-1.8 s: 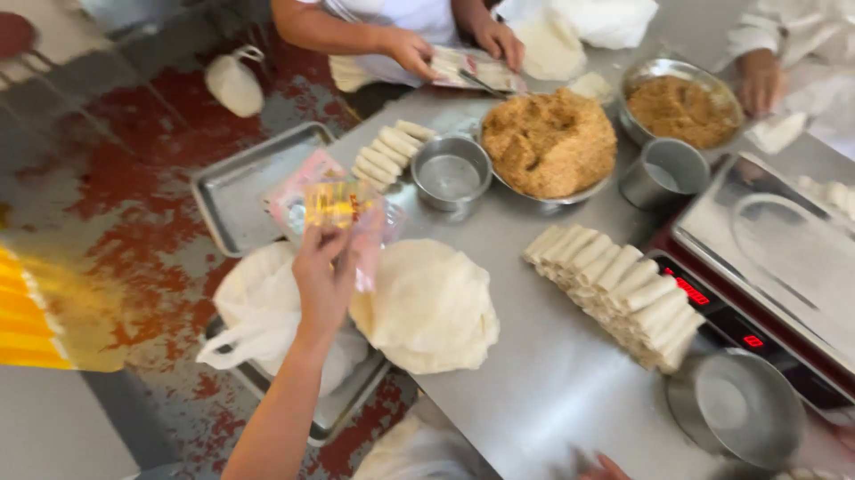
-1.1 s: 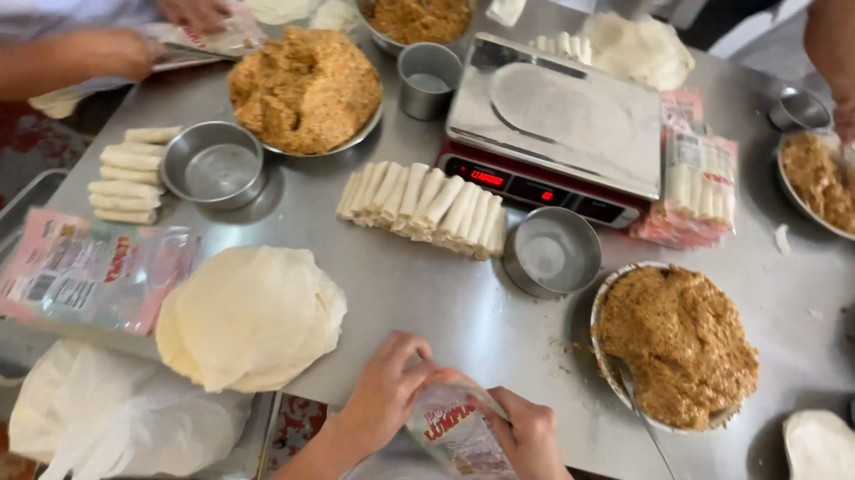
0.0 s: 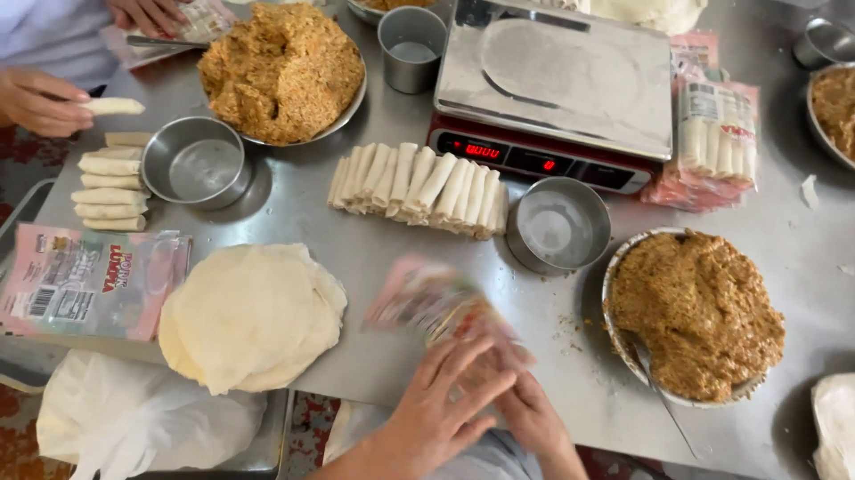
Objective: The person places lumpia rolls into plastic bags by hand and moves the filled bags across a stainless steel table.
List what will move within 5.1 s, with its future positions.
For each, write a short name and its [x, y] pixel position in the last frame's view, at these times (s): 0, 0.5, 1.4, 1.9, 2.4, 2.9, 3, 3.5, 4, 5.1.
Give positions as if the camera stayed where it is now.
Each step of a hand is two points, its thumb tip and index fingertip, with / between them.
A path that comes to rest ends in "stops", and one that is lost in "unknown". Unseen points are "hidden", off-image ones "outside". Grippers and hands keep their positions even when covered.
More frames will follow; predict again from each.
pink printed lumpia plastic bag: [448, 313] [503, 345] [443, 338] [431, 337] stops
bunch of five lumpia rolls: hidden hidden hidden [441, 182] [453, 249] [464, 294] [468, 294] [476, 292] [493, 289] [465, 272]
left hand: [492, 403]/[507, 369] [518, 434]/[532, 383] [409, 290]/[410, 266] [434, 190]/[422, 168] [445, 249]/[451, 222] [458, 290]/[464, 256] [460, 288]/[468, 260] [474, 285]/[481, 260] [475, 240]/[460, 202] [463, 271]/[457, 263]
right hand: [492, 381]/[490, 340] [503, 381]/[496, 351] [514, 374]/[508, 344] [434, 212]/[457, 172] [455, 280]/[468, 235] [475, 317]/[478, 281] [477, 317]/[488, 280] [490, 320]/[494, 285] [495, 307]/[506, 275] [474, 300]/[500, 261]

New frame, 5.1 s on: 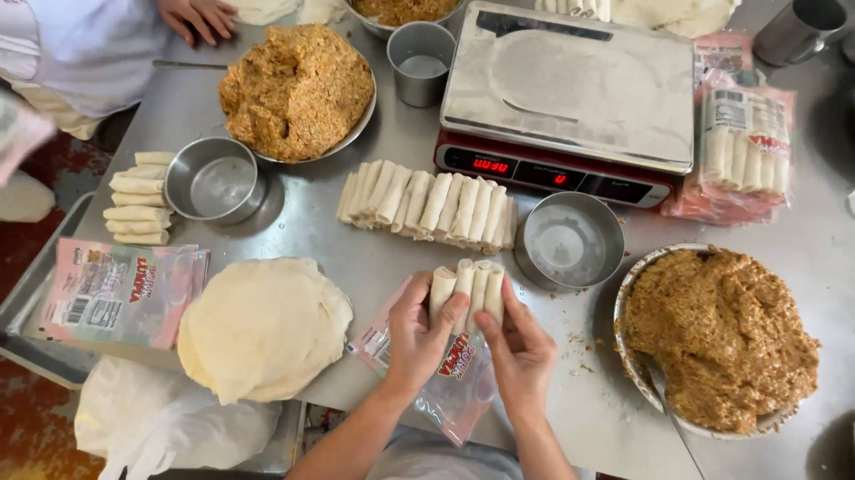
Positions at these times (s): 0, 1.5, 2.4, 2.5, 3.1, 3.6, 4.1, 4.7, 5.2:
pink printed lumpia plastic bag: [441, 371] [441, 371] [441, 371] [441, 371] [430, 348] [444, 358] [445, 354] [452, 360] [483, 357]
bunch of five lumpia rolls: [468, 293] [540, 307] [560, 343] [573, 381] [493, 442] [492, 427] [491, 402] [472, 380] [493, 353]
left hand: [463, 295]/[459, 285] [481, 300]/[488, 265] [488, 318]/[472, 307] [497, 398]/[481, 370] [480, 406]/[488, 392] [438, 378]/[434, 331] [431, 389]/[423, 331] [456, 434]/[437, 371] [519, 471]/[537, 444]
right hand: [478, 321]/[505, 282] [522, 334]/[577, 292] [546, 372]/[601, 330] [558, 401]/[612, 362] [488, 471]/[504, 411] [498, 449]/[518, 400] [491, 446]/[511, 387] [484, 413]/[497, 356] [522, 412]/[549, 364]

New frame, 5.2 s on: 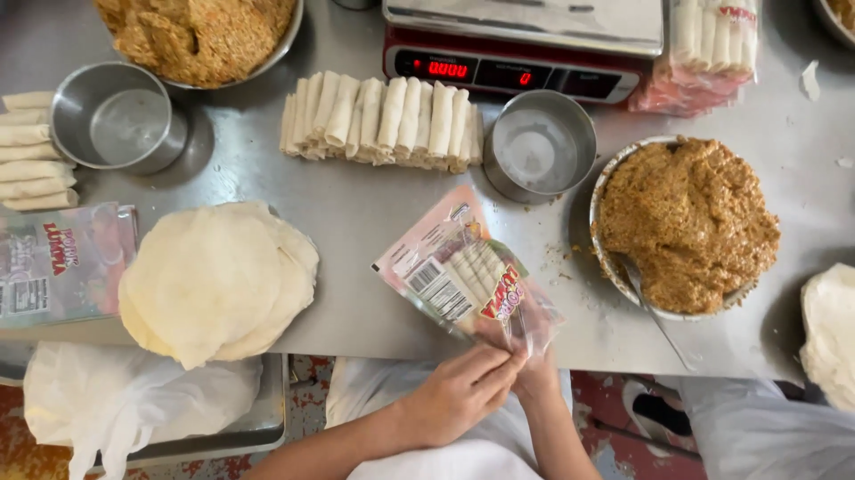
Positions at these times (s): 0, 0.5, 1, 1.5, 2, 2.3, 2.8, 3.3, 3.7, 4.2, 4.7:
pink printed lumpia plastic bag: [470, 277] [486, 257] [523, 274] [331, 281] [334, 314] [362, 300] [374, 238] [410, 286] [421, 307] [413, 298] [428, 293]
bunch of five lumpia rolls: [476, 277] [499, 261] [540, 245] [317, 286] [332, 300] [361, 288] [361, 231] [401, 265] [413, 281] [415, 271] [407, 274]
single lumpia roll: hidden hidden hidden hidden [409, 96] [523, 127] [560, 227] [470, 288] [444, 279] hidden hidden
left hand: [517, 381]/[532, 352] [588, 357]/[579, 341] [536, 383]/[554, 358] [280, 295]/[285, 274] [295, 306]/[299, 278] [337, 289]/[336, 265] [322, 241]/[336, 216] [347, 275]/[384, 244] [364, 282]/[395, 249] [363, 237]/[343, 208] [390, 181]/[386, 177]
right hand: [510, 328]/[531, 281] [551, 303]/[522, 271] [587, 305]/[548, 290] [442, 308]/[434, 288] [430, 126]/[415, 98] [539, 136]/[530, 110] [570, 251]/[579, 221] [488, 305]/[487, 266] [481, 310]/[480, 282] [464, 323]/[458, 286] [541, 294]/[546, 276]

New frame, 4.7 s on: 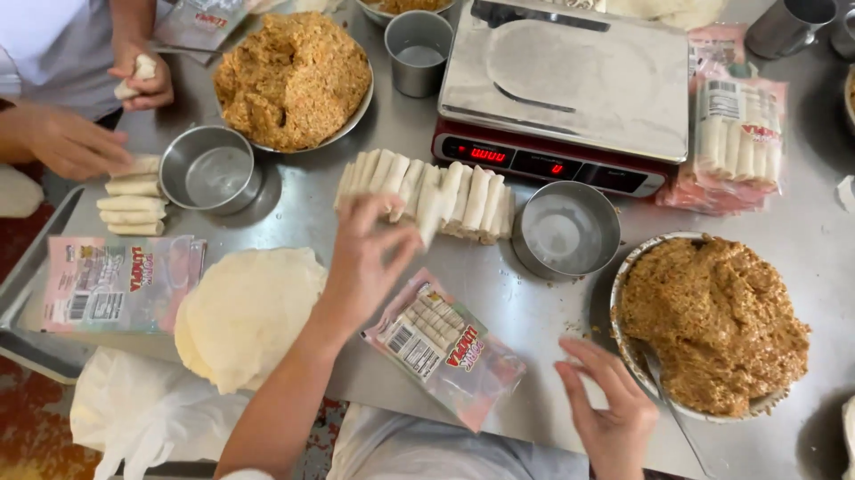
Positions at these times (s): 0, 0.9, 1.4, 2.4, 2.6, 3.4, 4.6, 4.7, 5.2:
bunch of four lumpia rolls: [429, 217] [508, 315] [458, 294] [518, 304] [524, 303] [459, 330] [456, 397] [457, 395] [449, 392]
left hand: [424, 241]/[422, 237] [390, 156]/[367, 150] [448, 290]/[443, 273] [415, 183]/[402, 171] [398, 175]/[397, 162] [439, 327]/[457, 286] [392, 343]/[401, 325] [393, 344]/[402, 326] [402, 329]/[401, 316]
right hand: [554, 365]/[559, 347] [509, 334]/[519, 298] [482, 319]/[503, 283] [511, 328]/[543, 288] [517, 327]/[551, 286] [464, 352]/[501, 306] [472, 422]/[480, 364] [474, 422]/[475, 370] [468, 425]/[468, 373]

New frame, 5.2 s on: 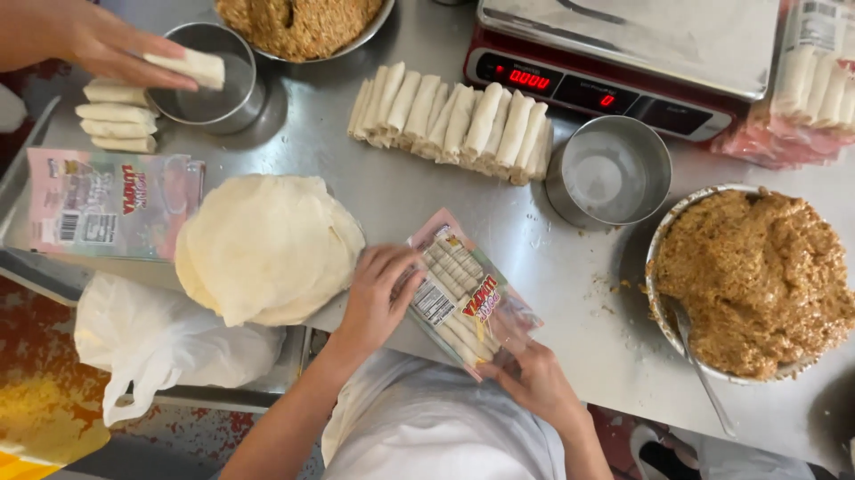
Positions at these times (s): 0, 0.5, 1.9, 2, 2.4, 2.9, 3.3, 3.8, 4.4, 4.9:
small bunch of lumpia rolls: hidden [494, 119] [501, 281] [495, 283] [516, 307] [529, 335] [523, 398] [499, 397] [519, 349] [525, 335]
left hand: [423, 272]/[422, 258] [479, 150]/[487, 132] [500, 291]/[511, 250] [491, 296]/[498, 245] [509, 307]/[499, 293] [503, 319]/[499, 260] [465, 361]/[476, 314] [473, 371]/[496, 322] [472, 372]/[486, 316] [473, 373]/[485, 314]
right hand: [483, 372]/[487, 321] [581, 328]/[577, 306] [502, 318]/[520, 278] [495, 322]/[510, 284] [505, 332]/[517, 287] [513, 365]/[528, 311] [511, 417]/[502, 378] [498, 419]/[479, 385] [507, 353]/[526, 324] [519, 357]/[551, 339]

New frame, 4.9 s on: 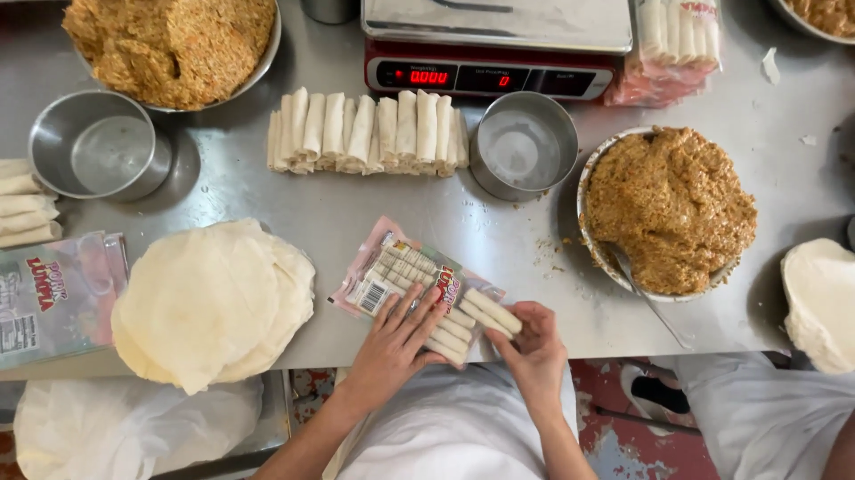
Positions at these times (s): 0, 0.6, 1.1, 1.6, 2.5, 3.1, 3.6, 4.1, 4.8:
pink printed lumpia plastic bag: [417, 291] [421, 296] [427, 299] [427, 299] [422, 295] outside [521, 9] [521, 9] [552, 96]
small bunch of lumpia rolls: [490, 313] [473, 302] [466, 298] [466, 301] [466, 295] hidden hidden hidden hidden
left hand: [451, 363]/[446, 305] [394, 321]/[383, 288] [378, 314]/[373, 292] [386, 315]/[379, 290] [365, 318]/[355, 283] [360, 311]/[357, 288] [359, 310]/[360, 286] [360, 310]/[360, 286] [351, 314]/[347, 286]
right hand: [490, 335]/[514, 310] [489, 328]/[519, 288] [501, 337]/[500, 323] [487, 341]/[479, 345] [472, 325]/[471, 361] [548, 16]/[522, 43] [608, 78]/[582, 108] [601, 86]/[570, 118] [614, 99]/[601, 131]

